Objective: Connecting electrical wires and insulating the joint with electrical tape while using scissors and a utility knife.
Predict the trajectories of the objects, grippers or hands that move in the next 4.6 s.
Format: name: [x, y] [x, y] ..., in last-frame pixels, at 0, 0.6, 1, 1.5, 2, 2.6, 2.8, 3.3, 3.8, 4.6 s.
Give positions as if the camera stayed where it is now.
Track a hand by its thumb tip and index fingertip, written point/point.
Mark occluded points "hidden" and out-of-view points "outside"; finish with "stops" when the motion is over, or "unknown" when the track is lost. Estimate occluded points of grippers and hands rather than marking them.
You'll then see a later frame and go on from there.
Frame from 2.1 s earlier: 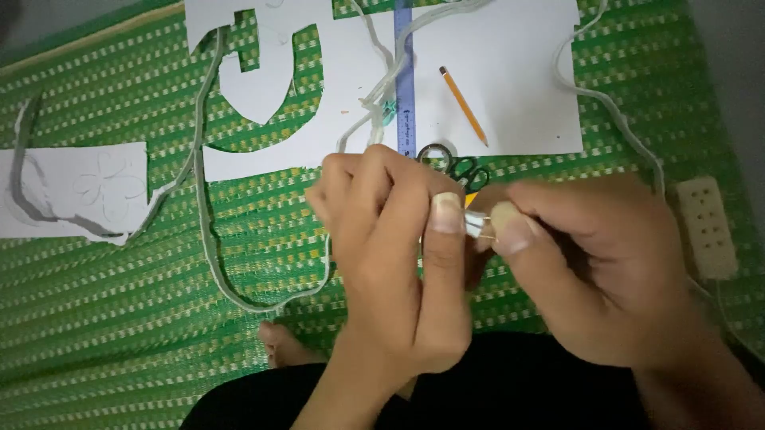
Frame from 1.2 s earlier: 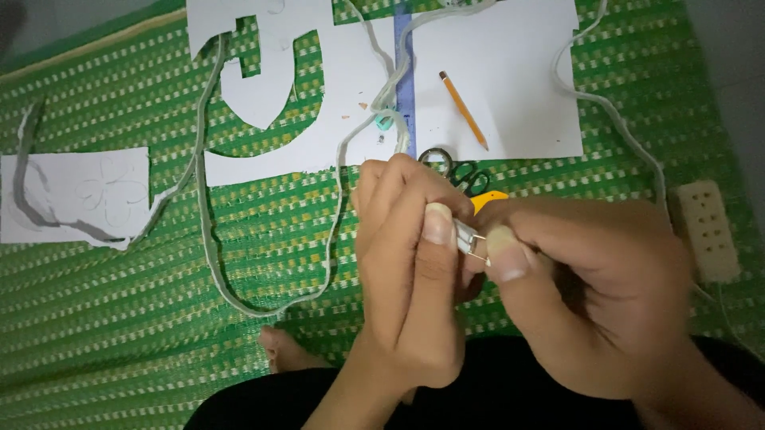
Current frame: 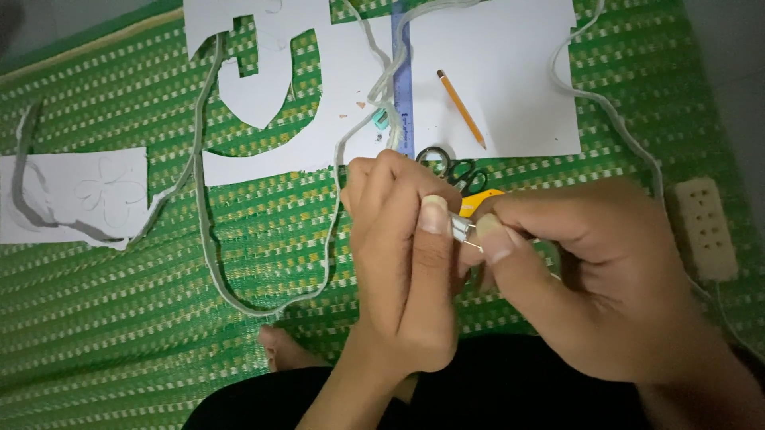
translucent white LED strip: [457, 227] [461, 226] [460, 222] [458, 221] [451, 212] [459, 208] [459, 208] [372, 213] [366, 203] [382, 205]
small white two-pin connector: [477, 239] [478, 235] [476, 230] [474, 224] [474, 219] [482, 210] [479, 209] [470, 213] [468, 201] [422, 195]
left hand: [442, 214]/[471, 214] [450, 215]/[463, 208] [445, 214]/[460, 208] [443, 215]/[461, 213] [431, 203]/[454, 203] [439, 195]/[448, 181] [445, 201]/[452, 181] [439, 212]/[452, 194] [432, 194]/[446, 178] [414, 187]/[392, 209]
right hand: [487, 250]/[466, 259] [493, 242]/[479, 270] [489, 234]/[493, 274] [482, 229]/[472, 263] [502, 224]/[485, 262] [500, 223]/[488, 234] [498, 218]/[488, 244] [484, 222]/[485, 250] [486, 207]/[484, 249] [474, 183]/[498, 173]

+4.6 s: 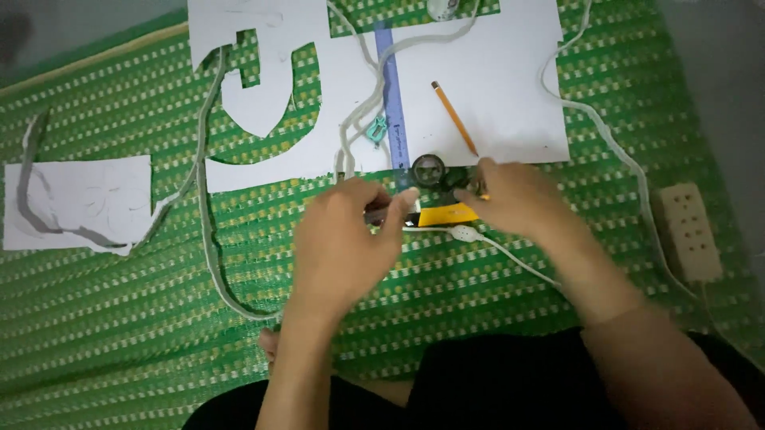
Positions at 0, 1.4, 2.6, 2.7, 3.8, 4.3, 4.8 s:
translucent white LED strip: [378, 216] [306, 198] [344, 234] [346, 229] outside outside hidden
small white two-pin connector: [416, 207] [357, 178] [400, 221] [399, 216] hidden hidden hidden
white power cord with clear socket end and plug: [466, 234] [403, 192] [489, 203] [490, 198] outside outside hidden
left hand: [408, 199]/[387, 220] [344, 165]/[331, 190] [387, 207]/[374, 242] [379, 203]/[371, 232] outside outside unknown
right hand: [465, 196]/[487, 185] [422, 195]/[410, 214] [451, 194]/[493, 227] [452, 188]/[491, 227] outside outside unknown

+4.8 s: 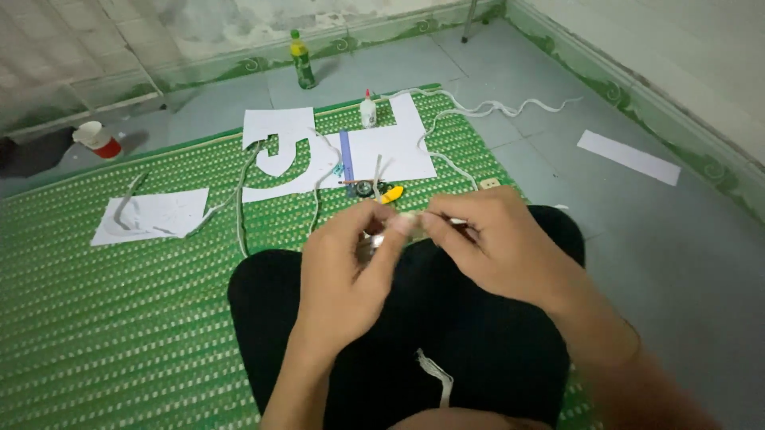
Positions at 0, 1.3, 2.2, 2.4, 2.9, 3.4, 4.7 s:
translucent white LED strip: [372, 242] [416, 204] [409, 243] [422, 289] [412, 288] [447, 259] [441, 262]
white power cord with clear socket end and plug: [455, 223] [511, 226] [502, 220] [530, 232] [520, 219] [526, 200] [505, 198]
left hand: [405, 220]/[402, 245] [444, 196]/[442, 223] [419, 194]/[426, 215] [451, 220]/[456, 243] [453, 221]/[436, 216] [468, 220]/[445, 203] [445, 230]/[434, 217]
right hand: [428, 206]/[450, 253] [491, 203]/[490, 219] [532, 219]/[542, 207] [549, 207]/[556, 220] [538, 226]/[543, 235] [533, 218]/[534, 224] [533, 228]/[548, 229]

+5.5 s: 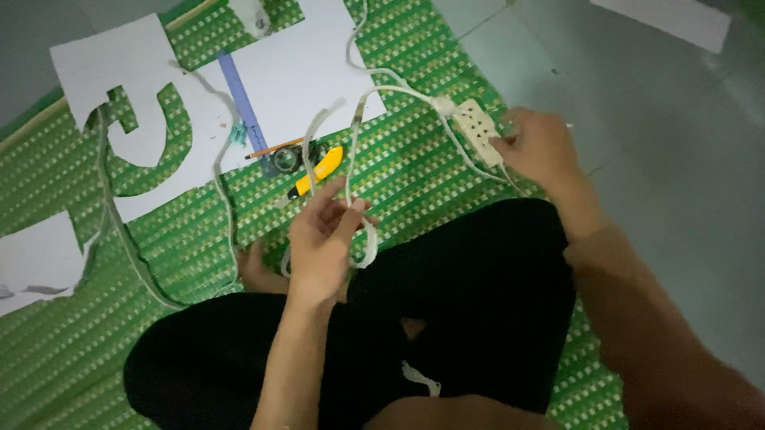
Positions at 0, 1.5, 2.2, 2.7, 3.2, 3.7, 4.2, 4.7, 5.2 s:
translucent white LED strip: [368, 248] [370, 246] [367, 250] [370, 286] [381, 334] [374, 331] [366, 313] stops
white power cord with clear socket end and plug: [442, 105] [439, 109] [434, 111] [451, 114] [458, 132] [436, 136] [448, 134] stops
left hand: [358, 202]/[344, 180] [361, 201]/[346, 175] [357, 207]/[342, 181] [367, 227]/[363, 216] [396, 256]/[385, 270] [381, 250]/[378, 243] [364, 228]/[380, 224] stops
right hand: [496, 138]/[508, 122] [489, 136]/[493, 130] [488, 134]/[493, 133] [424, 152]/[411, 174] [417, 146]/[405, 156] [436, 135]/[427, 154] [482, 139]/[487, 141] [491, 133]/[502, 148] [489, 130]/[504, 155]

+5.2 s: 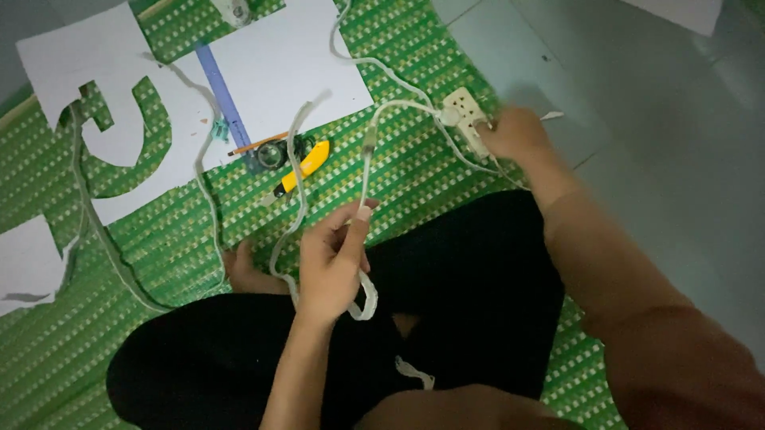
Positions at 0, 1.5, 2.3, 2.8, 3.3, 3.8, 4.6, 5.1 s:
white power cord with clear socket end and plug: [447, 117] [442, 117] [451, 117] [439, 118] [433, 120] [438, 116] [432, 119] [420, 109]
left hand: [361, 214]/[379, 207] [359, 208]/[375, 205] [359, 212]/[375, 207] [356, 211]/[374, 204] [355, 211]/[373, 205] [355, 212]/[371, 208] [352, 213]/[371, 209] [339, 209]/[364, 207]
right hand: [484, 116]/[500, 141] [482, 120]/[496, 141] [482, 123]/[497, 142] [478, 128]/[491, 141] [476, 128]/[494, 142] [484, 123]/[500, 137] [477, 128]/[500, 143] [473, 128]/[505, 143]

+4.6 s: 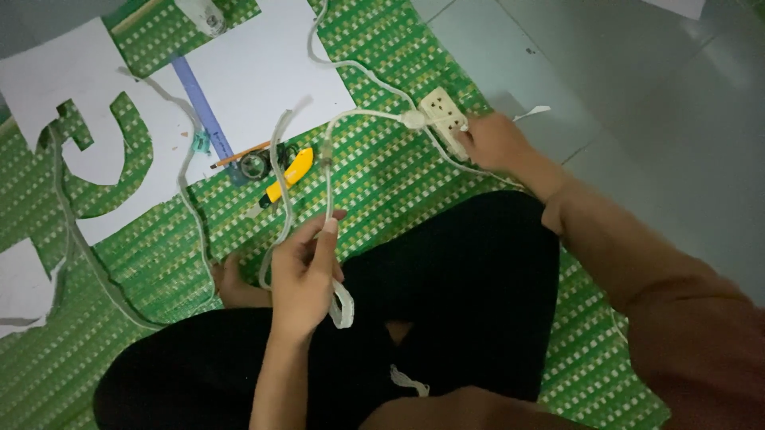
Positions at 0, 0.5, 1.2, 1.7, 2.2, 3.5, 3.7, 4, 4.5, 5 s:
translucent white LED strip: [345, 308] [339, 309] [308, 394] outside [224, 369] [270, 389] [270, 384] [266, 381] [261, 380] [258, 381]
small white two-pin connector: hidden hidden hidden [255, 286] [220, 341] hidden hidden hidden hidden hidden
white power cord with clear socket end and plug: [412, 119] [399, 111] [372, 174] [389, 173] [329, 271] [317, 282] [314, 279] [303, 270] stops
left hand: [329, 224]/[349, 219] [314, 222]/[342, 217] [293, 298]/[335, 296] [249, 326]/[282, 343] [216, 393]/[266, 416] [265, 396]/[278, 425] [263, 394]/[273, 411] [263, 387]/[272, 414] [257, 390]/[270, 406] [252, 392]/[271, 407]
right hand: [459, 127]/[483, 140] [454, 127]/[487, 140] [330, 220]/[327, 237] [364, 173]/[343, 206] [300, 289]/[287, 301] [287, 320]/[290, 328] [282, 315]/[281, 327] [278, 306]/[279, 318] [274, 309]/[278, 318] [275, 310]/[266, 308]

